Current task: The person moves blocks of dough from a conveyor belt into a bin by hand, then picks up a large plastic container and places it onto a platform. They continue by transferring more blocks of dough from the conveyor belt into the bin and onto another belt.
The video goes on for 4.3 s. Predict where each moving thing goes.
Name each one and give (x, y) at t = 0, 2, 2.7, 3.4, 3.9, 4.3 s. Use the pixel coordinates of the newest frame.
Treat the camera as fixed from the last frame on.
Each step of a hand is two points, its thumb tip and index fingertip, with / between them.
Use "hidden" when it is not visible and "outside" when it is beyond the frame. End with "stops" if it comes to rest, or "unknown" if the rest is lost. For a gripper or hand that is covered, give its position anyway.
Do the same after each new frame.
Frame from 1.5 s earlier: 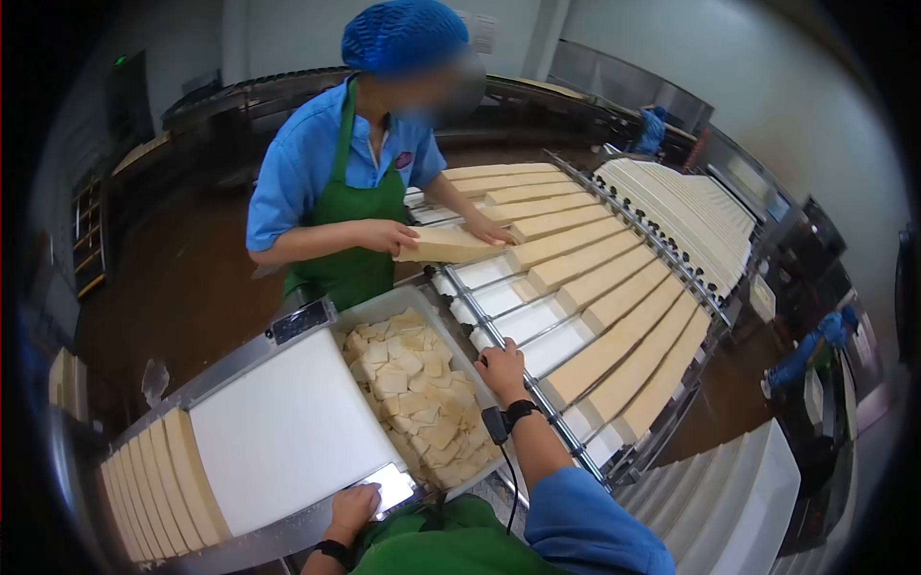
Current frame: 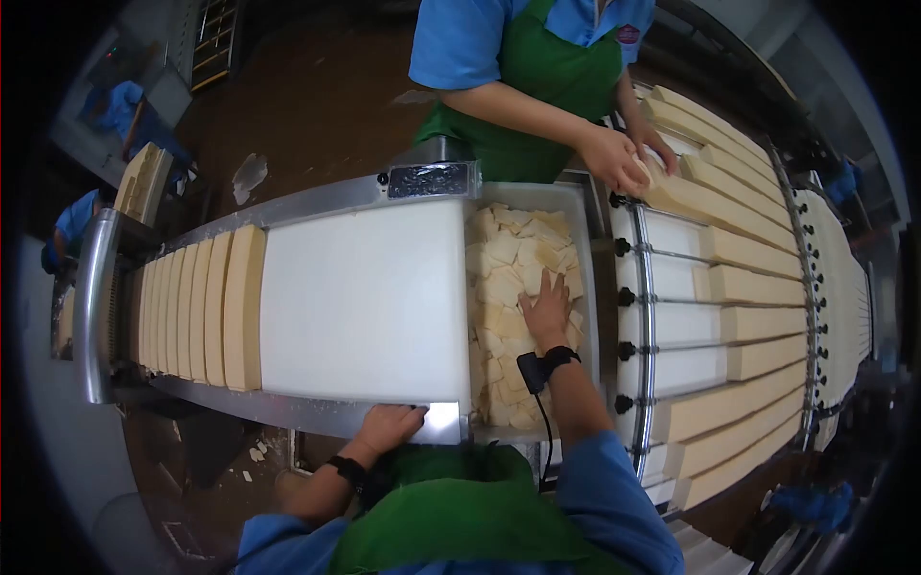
long beige dough block: (245, 306) (245, 306) (235, 313) (299, 312) (600, 407) (690, 394)

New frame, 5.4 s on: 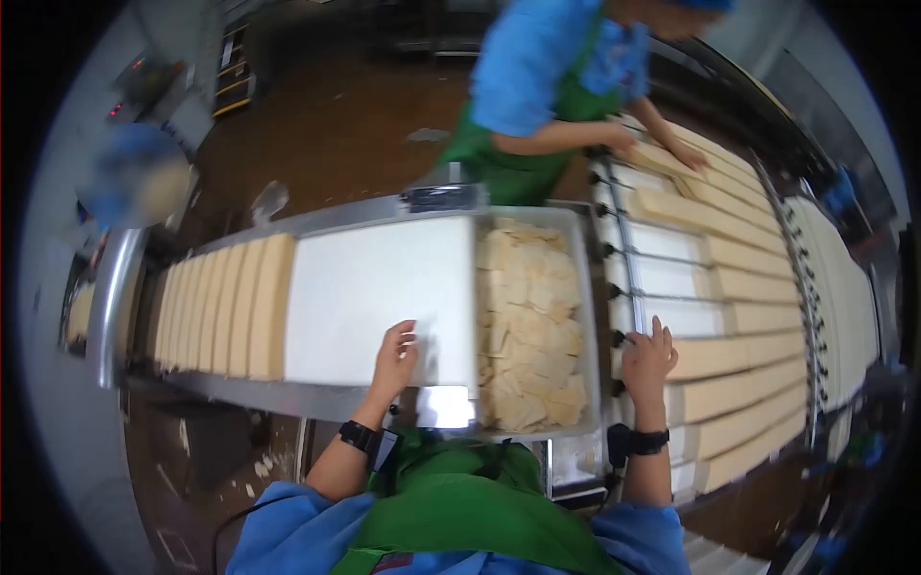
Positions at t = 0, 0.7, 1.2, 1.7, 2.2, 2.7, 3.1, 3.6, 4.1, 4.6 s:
long beige dough block: (273, 306) (272, 302) (291, 312) (463, 324) (652, 316) (700, 318) (773, 288) stops
long beige dough block: (233, 308) (233, 308) (233, 308) (233, 308) (233, 308) (233, 308) (233, 308) (247, 305) (249, 309) (339, 312)
left hand: (415, 351)/(412, 325) (282, 364)/(250, 355) (290, 370)/(261, 349) (400, 359)/(386, 322) (616, 326)/(628, 283) (610, 313)/(625, 290) (370, 334)/(375, 325) (247, 361)/(219, 362) (250, 354)/(224, 350) (303, 371)/(285, 343)
right hand: (627, 350)/(632, 335) (288, 278)/(300, 249) (287, 262)/(307, 231) (515, 283)/(562, 284) (708, 314)/(714, 318) (648, 313)/(665, 289) (605, 300)/(620, 275) (325, 297)/(327, 282) (231, 268)/(243, 243) (341, 259)/(375, 235)

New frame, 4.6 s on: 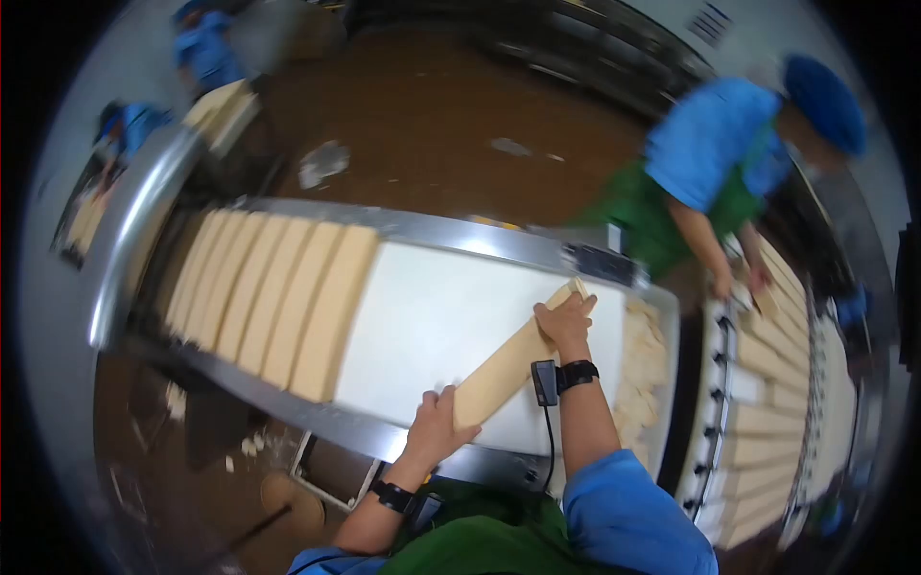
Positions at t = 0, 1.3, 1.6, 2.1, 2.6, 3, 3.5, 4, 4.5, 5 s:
long beige dough block: (511, 362) (737, 381) (764, 389) (763, 393) (763, 393) (763, 393) hidden hidden hidden hidden
left hand: (474, 429)/(448, 389) (739, 385)/(747, 364) (733, 380)/(742, 362) (637, 423)/(644, 411) (597, 467)/(594, 461) (581, 469)/(586, 462) (526, 469)/(521, 466) (523, 468)/(520, 464) (503, 491)/(516, 455) (502, 489)/(518, 454)
right hand: (535, 309)/(573, 295) (768, 387)/(770, 389) (755, 379)/(758, 366) (734, 379)/(737, 371) (703, 409)/(709, 396) (696, 413)/(697, 411) (691, 401)/(693, 399) (697, 400)/(702, 402) (697, 491)/(709, 490) (692, 491)/(708, 487)

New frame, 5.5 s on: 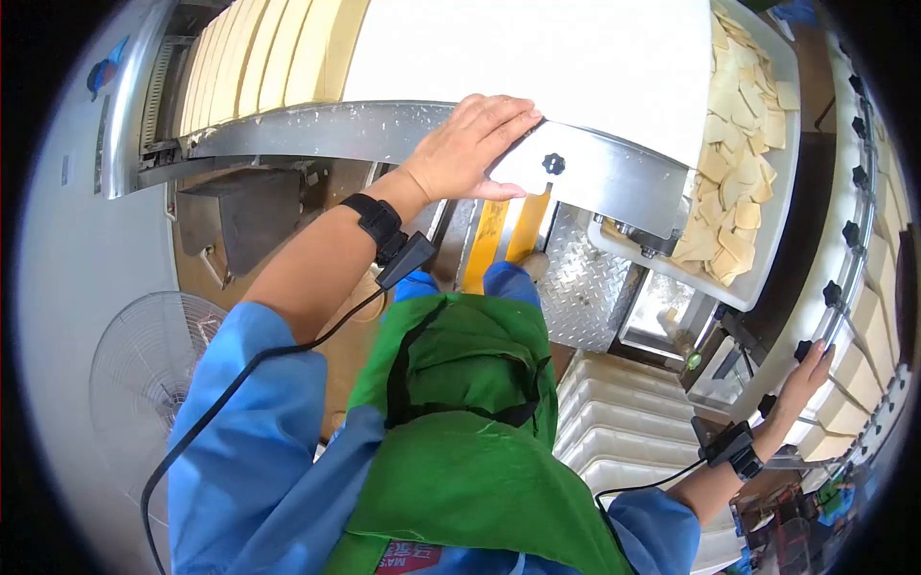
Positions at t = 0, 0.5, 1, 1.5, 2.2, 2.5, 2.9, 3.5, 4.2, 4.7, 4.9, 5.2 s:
long beige dough block: (308, 50) (308, 50) (308, 50) (308, 50) (308, 50) (308, 50) (308, 50) (308, 50) (308, 50) outside outside outside
left hand: (523, 194)/(541, 115) (522, 189)/(537, 114) (520, 192)/(535, 115) (525, 193)/(539, 115) (520, 192)/(526, 117) (520, 190)/(532, 115) (522, 188)/(534, 114) (521, 188)/(529, 108) (465, 133)/(454, 74) (370, 79)/(304, 74) (374, 80)/(310, 70) (391, 90)/(337, 62)
right hand: (820, 341)/(831, 343) (819, 338)/(831, 342) (819, 338)/(831, 344) (821, 338)/(830, 342) (821, 334)/(819, 340) (820, 334)/(818, 339) (818, 335)/(820, 337) (817, 341)/(831, 348) (762, 157)/(803, 150) outside outside outside

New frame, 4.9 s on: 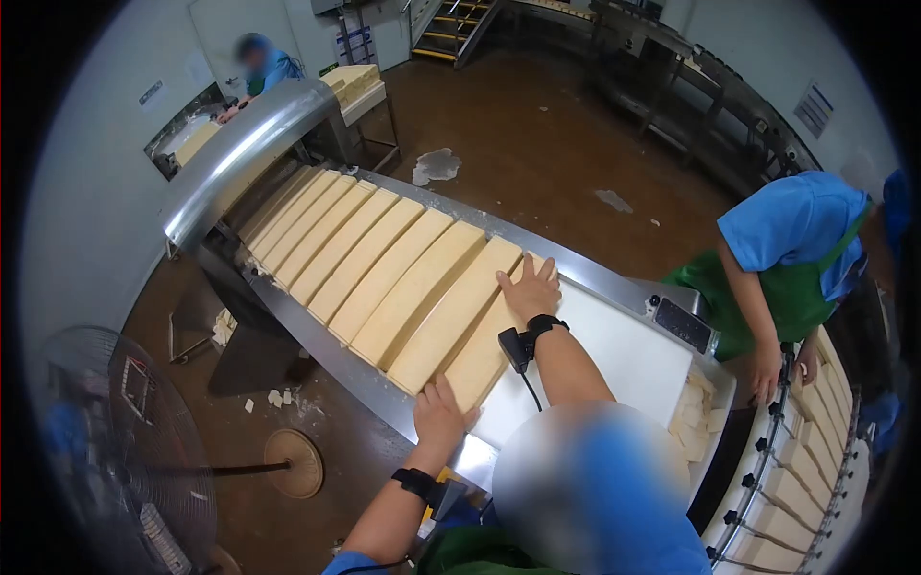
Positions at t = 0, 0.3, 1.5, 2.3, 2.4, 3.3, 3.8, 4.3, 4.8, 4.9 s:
long beige dough block: (489, 345) (526, 360) outside hidden hidden hidden hidden hidden hidden hidden
long beige dough block: (453, 313) (453, 313) (453, 313) (453, 313) (481, 333) (503, 359) (679, 530) outside outside outside
left hand: (475, 411)/(436, 373) (487, 429)/(460, 385) outside (568, 465)/(556, 434) (461, 425)/(413, 397) (463, 416)/(441, 372) (630, 540)/(663, 508) outside (662, 524)/(684, 496) (610, 474)/(617, 440)
right hand: (506, 276)/(532, 255) (558, 310)/(589, 299) outside (672, 484)/(687, 464) (598, 414)/(611, 392) (546, 299)/(583, 291) (738, 537)/(749, 550) outside (738, 550)/(757, 547) (722, 520)/(748, 505)

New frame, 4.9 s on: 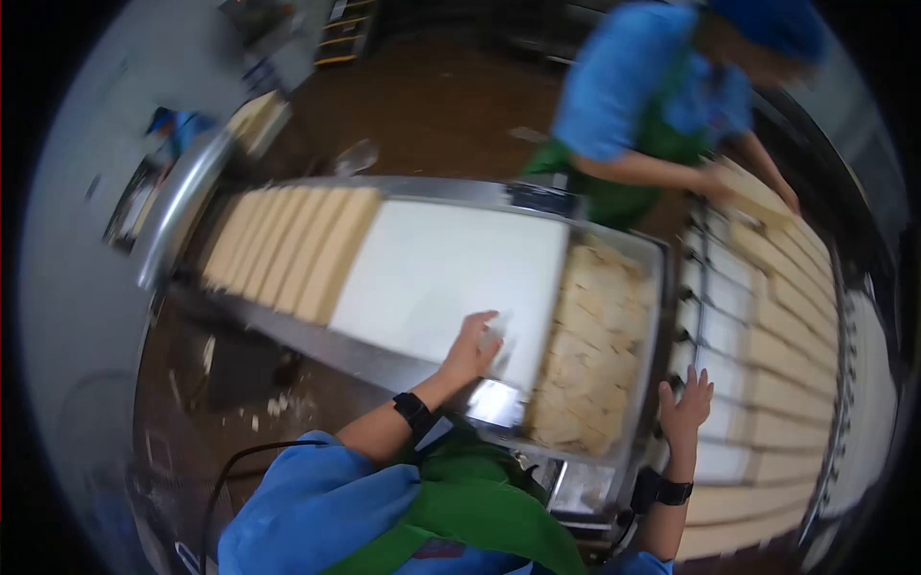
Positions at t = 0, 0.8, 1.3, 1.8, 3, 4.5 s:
long beige dough block: (338, 254) (336, 256) (446, 283) (655, 433) (728, 480) hidden
left hand: (499, 349)/(493, 315) (334, 309)/(304, 292) (397, 342)/(387, 303) (584, 441)/(612, 399) (524, 408)/(534, 400) (518, 412)/(527, 406)
right hand: (662, 387)/(693, 370) (338, 209)/(360, 189) (480, 240)/(522, 232) (723, 431)/(735, 449) (686, 493)/(694, 484) outside

